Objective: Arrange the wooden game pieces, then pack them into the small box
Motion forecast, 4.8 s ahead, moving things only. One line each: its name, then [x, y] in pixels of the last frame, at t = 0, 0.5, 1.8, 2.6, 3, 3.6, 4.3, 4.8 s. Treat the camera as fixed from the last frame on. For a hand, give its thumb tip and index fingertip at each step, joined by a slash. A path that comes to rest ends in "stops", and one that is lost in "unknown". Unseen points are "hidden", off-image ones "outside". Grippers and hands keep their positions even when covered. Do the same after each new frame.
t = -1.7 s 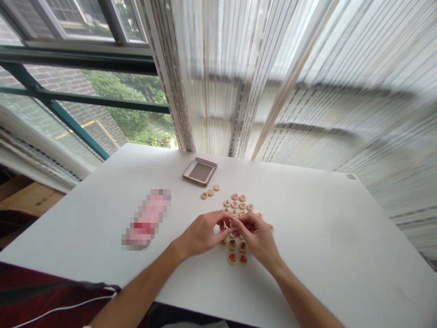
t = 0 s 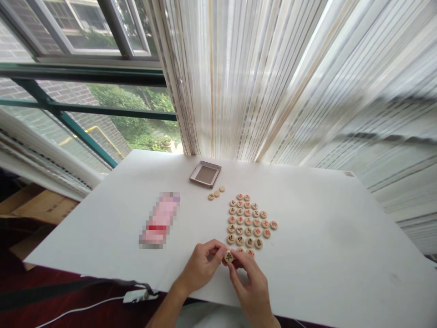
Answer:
round wooden piece with black character: [229, 257] [230, 255] [231, 257] [230, 257] [226, 253] [222, 226] stops
left hand: [227, 248]/[231, 254] [229, 261]/[231, 250] [228, 261]/[231, 250] [228, 254]/[231, 250] [228, 254]/[225, 248] [224, 225]/[224, 224] [222, 232]/[225, 224] [220, 213]/[222, 204]
right hand: [234, 266]/[232, 253] [235, 266]/[233, 251] [234, 266]/[233, 253] [234, 265]/[232, 252] [237, 267]/[233, 254] [279, 256]/[277, 248] stops

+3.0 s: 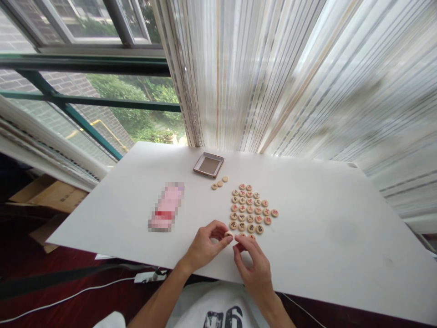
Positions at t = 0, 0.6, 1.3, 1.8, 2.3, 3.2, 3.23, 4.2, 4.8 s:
round wooden piece with black character: [229, 236] [225, 213] stops
round wooden piece with black character: [214, 187] [214, 187] [214, 187] [214, 187] [214, 184] [244, 227] [245, 228] [238, 234] [239, 238]
left hand: [231, 237]/[228, 232] [227, 212]/[226, 211] [225, 219]/[227, 211] [223, 201]/[225, 193] [220, 187]/[220, 182] [249, 234]/[248, 224] [250, 235]/[248, 225] [239, 242]/[239, 230] [240, 245]/[241, 235]
right hand: [239, 249]/[235, 237] [278, 240]/[277, 233] [279, 239]/[278, 233] [280, 238]/[278, 232] [283, 238]/[281, 233] [253, 228]/[247, 223] [252, 228]/[246, 224] [243, 235]/[238, 228] [238, 237]/[238, 236]

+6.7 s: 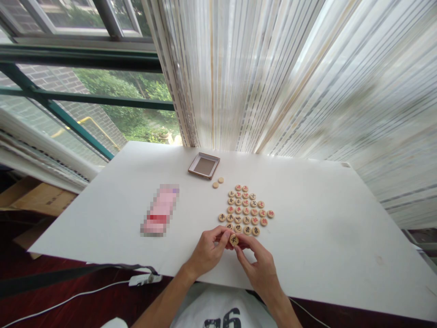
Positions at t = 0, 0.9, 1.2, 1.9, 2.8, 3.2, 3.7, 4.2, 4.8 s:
round wooden piece with black character: [234, 240] [236, 242] [237, 246] [236, 240] [236, 236] [239, 234] [239, 237] [240, 230] [224, 197]
left hand: [231, 233]/[236, 236] [237, 251]/[241, 239] [236, 251]/[239, 239] [234, 242]/[237, 233] [235, 231]/[238, 233] [237, 240]/[239, 229] [238, 242]/[240, 232] [238, 237]/[239, 224] [224, 204]/[225, 196]
right hand: [238, 247]/[235, 235] [238, 242]/[237, 240] [242, 241]/[238, 239] [241, 245]/[236, 233] [239, 243]/[236, 231] [242, 242]/[239, 228] [242, 240]/[239, 230] [247, 230]/[243, 226] [284, 227]/[283, 223]

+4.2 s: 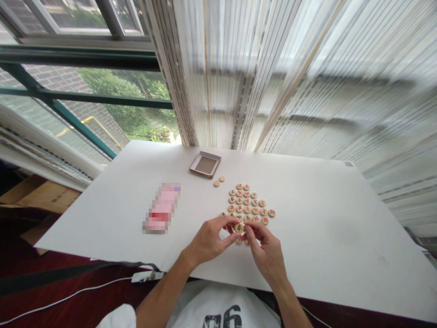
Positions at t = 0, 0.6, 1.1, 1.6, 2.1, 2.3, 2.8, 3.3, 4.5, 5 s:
round wooden piece with black character: [240, 228] [225, 195] [226, 194] [232, 199] [232, 199] [232, 199] [232, 199] [225, 200] stops
round wooden game piece: [216, 183] [216, 183] [216, 183] [216, 184] [215, 182] [218, 188] [228, 180] stops
left hand: [238, 235]/[240, 223] [225, 202]/[226, 195] [224, 203]/[225, 194] [220, 187]/[221, 180] [220, 184]/[218, 179] [213, 181]/[212, 179] [222, 189]/[223, 185] [224, 202]/[225, 199] [222, 201]/[224, 194] [224, 182]/[226, 177]
right hand: [247, 229]/[244, 225] [285, 226]/[284, 222] [284, 226]/[283, 223] [285, 227]/[284, 223] [286, 227]/[285, 223] [286, 227]/[284, 223] [282, 227]/[280, 223] stops

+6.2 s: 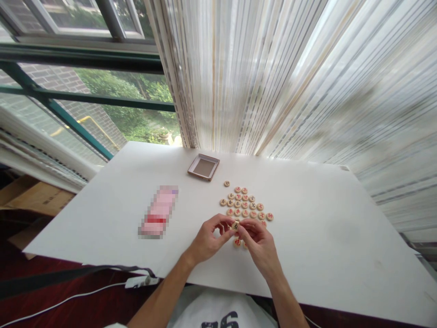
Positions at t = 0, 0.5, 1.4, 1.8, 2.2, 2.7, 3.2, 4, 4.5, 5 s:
round wooden game piece: [236, 226] [235, 234] [246, 233] [248, 233] [250, 234] [249, 235] [252, 236] [255, 236] stops
left hand: [235, 231]/[235, 223] [234, 240]/[237, 231] [225, 222]/[230, 210] [228, 206]/[236, 196] [226, 205]/[233, 194] [230, 205]/[240, 195] [228, 203]/[237, 193] [232, 224]/[242, 215] [232, 229]/[242, 222] [228, 237]/[240, 231]
right hand: [240, 228]/[240, 224] [239, 238]/[238, 232] [247, 234]/[245, 231] [252, 234]/[247, 225] [250, 239]/[248, 226] [250, 239]/[247, 230] [253, 239]/[250, 231] [257, 239]/[254, 226] stops

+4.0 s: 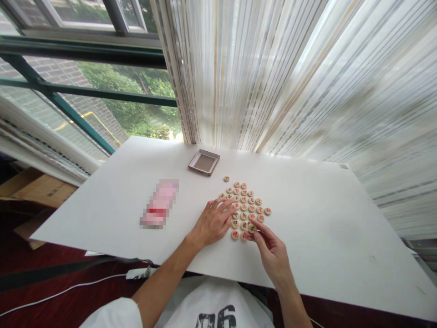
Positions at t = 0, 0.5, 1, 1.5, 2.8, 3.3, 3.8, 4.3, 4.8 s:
round wooden game piece: [253, 229] [254, 228] [254, 227] [253, 228] [229, 221] [210, 198] [213, 199] stops
left hand: [231, 217]/[241, 209] [230, 222]/[241, 216] [226, 230]/[238, 224] [223, 236]/[237, 232] [229, 222]/[229, 216] [214, 202]/[211, 196] [217, 198]/[217, 198] [214, 197]/[213, 196] [219, 206]/[220, 201]
right hand: [255, 231]/[252, 220] [255, 231]/[253, 219] [257, 231]/[254, 219] [257, 232]/[253, 221] [232, 229]/[226, 214] [273, 223]/[271, 214] [283, 224]/[283, 218] stops

